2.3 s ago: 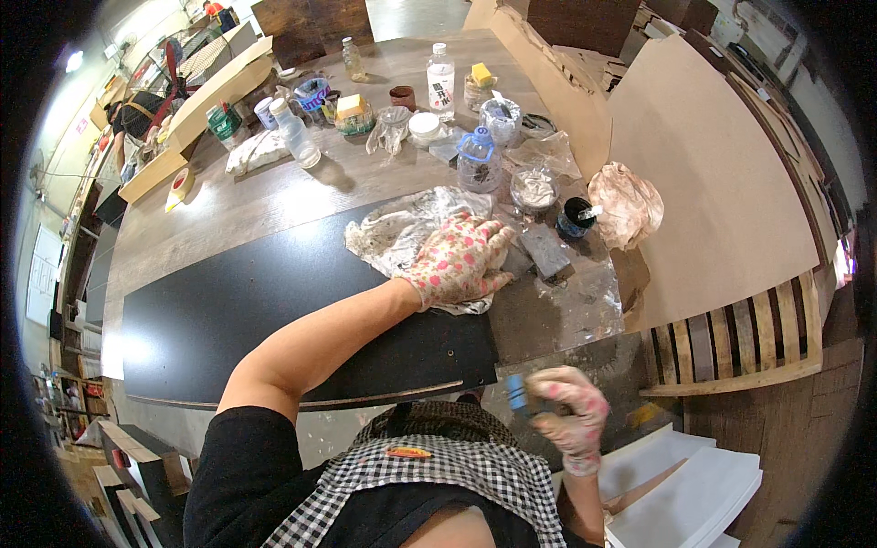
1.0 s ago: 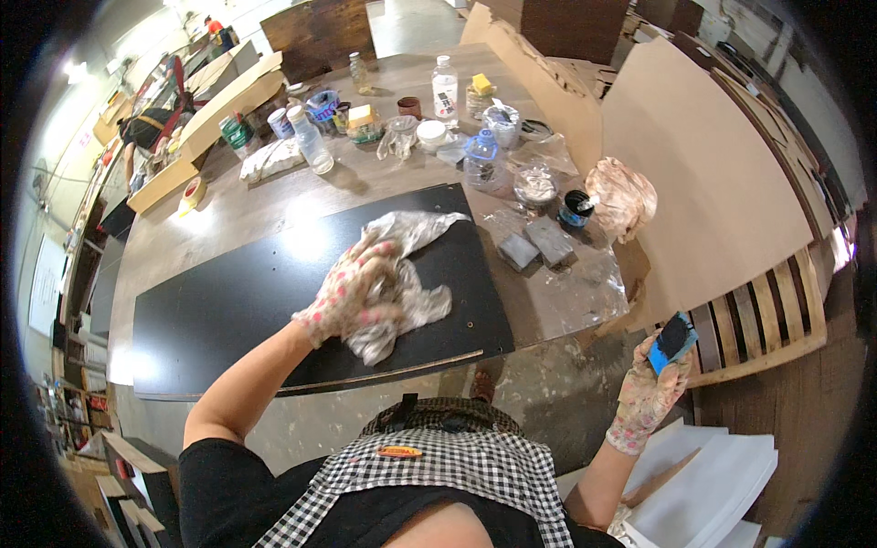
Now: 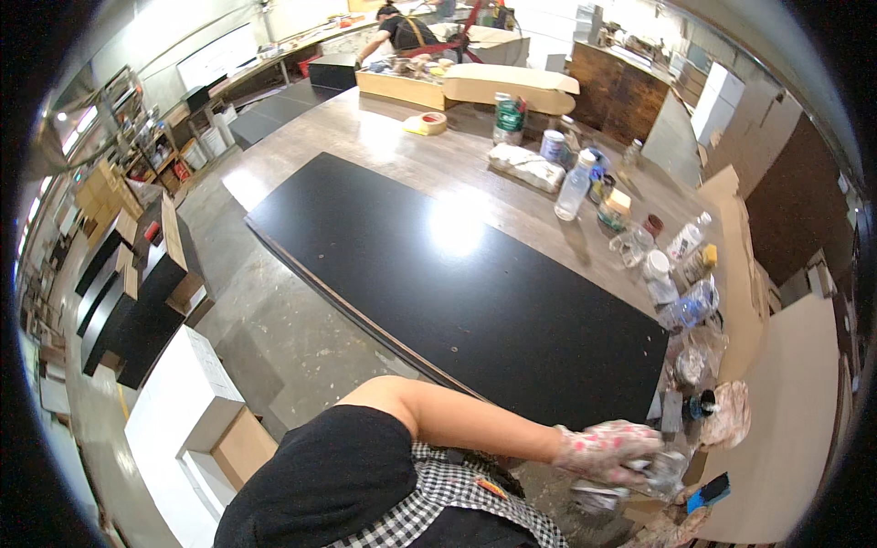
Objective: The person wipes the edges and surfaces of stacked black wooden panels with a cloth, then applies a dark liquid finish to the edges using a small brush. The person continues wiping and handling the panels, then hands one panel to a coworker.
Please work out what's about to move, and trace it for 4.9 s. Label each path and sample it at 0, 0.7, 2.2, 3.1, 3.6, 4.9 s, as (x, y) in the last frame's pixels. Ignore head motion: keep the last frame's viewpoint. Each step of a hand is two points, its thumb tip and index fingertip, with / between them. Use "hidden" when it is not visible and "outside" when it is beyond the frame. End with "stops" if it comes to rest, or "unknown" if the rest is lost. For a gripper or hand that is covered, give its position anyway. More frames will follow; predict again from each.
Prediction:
stained grey-white rag: (633, 479) (304, 242) (593, 355) (558, 347) stops
small blue and black brush: (708, 492) (693, 423) hidden hidden hidden hidden
left hand: (630, 485)/(642, 462) (278, 232)/(277, 226) (592, 316)/(581, 302) (386, 319)/(369, 271) (228, 408)/(230, 331) (153, 207)/(164, 197)
right hand: (697, 495)/(701, 489) (687, 449)/(693, 433) (687, 367)/(698, 363) (552, 347)/(560, 285) (404, 252)/(393, 218) (180, 163)/(179, 166)

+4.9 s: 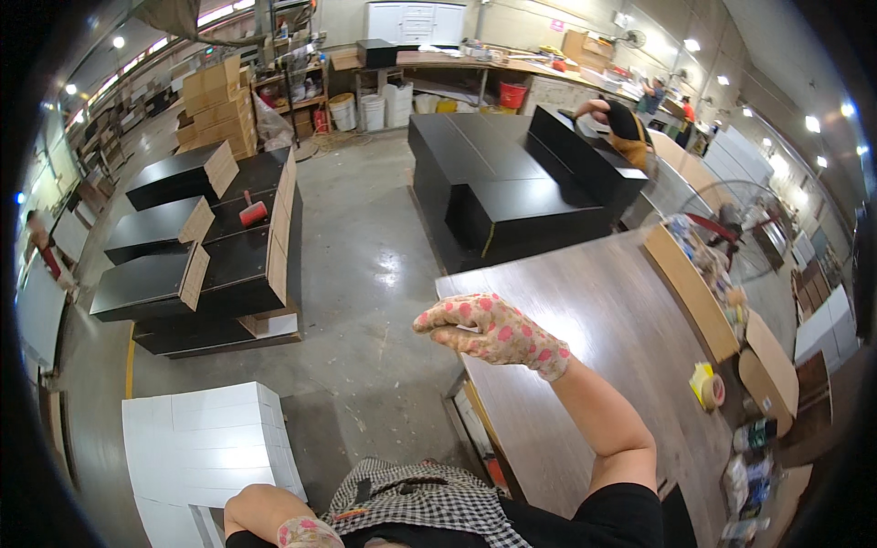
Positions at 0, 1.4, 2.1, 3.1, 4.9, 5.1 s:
left hand: (358, 500)/(385, 458) (370, 176)/(386, 190) (410, 263)/(419, 274) outside outside outside
right hand: (436, 340)/(421, 328) (406, 214)/(406, 216) (410, 296)/(418, 295) outside outside outside

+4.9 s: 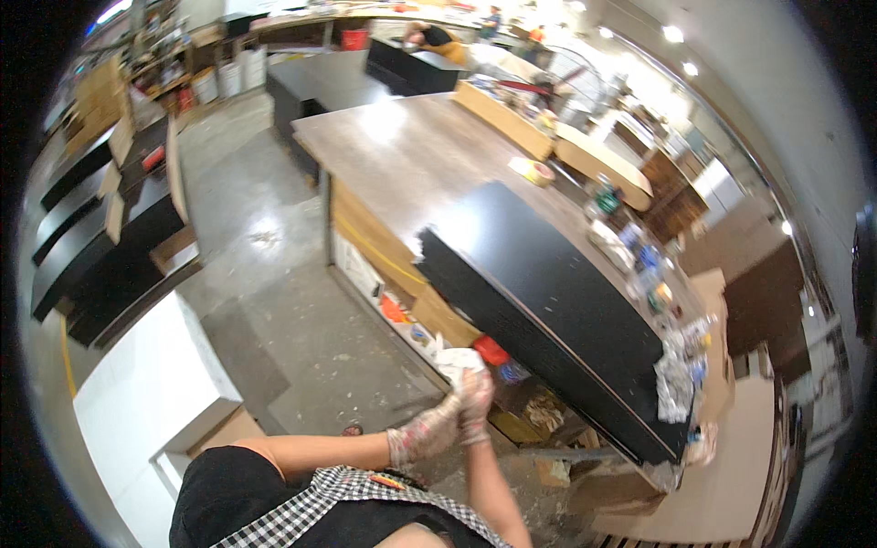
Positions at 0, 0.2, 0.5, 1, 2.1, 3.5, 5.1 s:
small white cloth: (456, 364) (402, 323) (343, 346) (330, 344) (374, 349) (568, 495) outside
left hand: (451, 386)/(477, 386) (413, 355)/(405, 329) (340, 314)/(346, 290) (323, 324)/(322, 314) (330, 329)/(349, 326) (599, 454)/(590, 458) (514, 462)/(520, 458)
right hand: (468, 371)/(466, 364) (416, 346)/(409, 330) (357, 360)/(357, 339) (347, 349)/(337, 337) (327, 331)/(319, 327) (620, 490)/(615, 489) outside

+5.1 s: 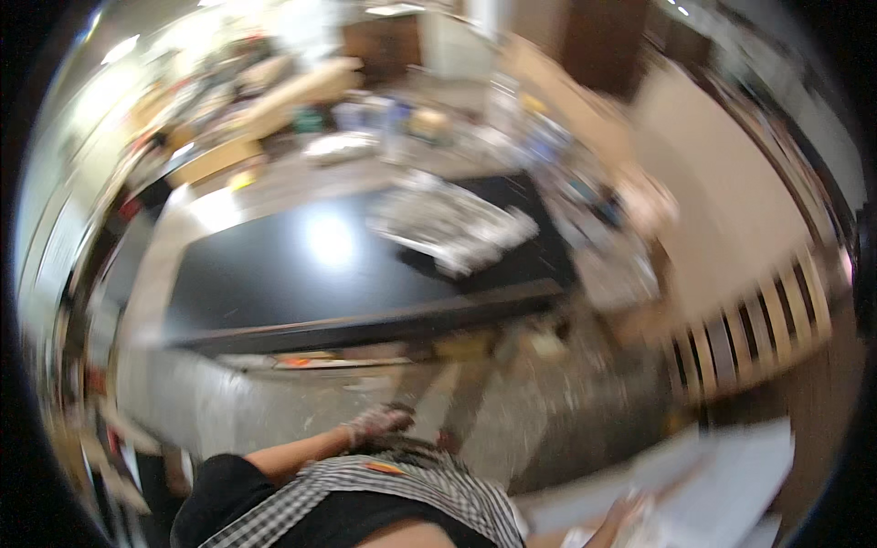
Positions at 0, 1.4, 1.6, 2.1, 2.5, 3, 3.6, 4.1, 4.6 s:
left hand: (402, 429)/(413, 416) (176, 362)/(180, 348) (172, 340)/(181, 330) (184, 324)/(197, 321) (191, 323)/(202, 317) (142, 365)/(153, 357) (110, 365)/(117, 363) (99, 380)/(104, 379) (78, 337)/(82, 337)
right hand: (636, 476)/(651, 475) (193, 349)/(188, 345) (211, 290)/(208, 284) (263, 231)/(266, 217) (264, 219)/(271, 206) (122, 301)/(119, 296) (99, 320)/(102, 316) (84, 334)/(86, 334) (83, 302)/(85, 302)

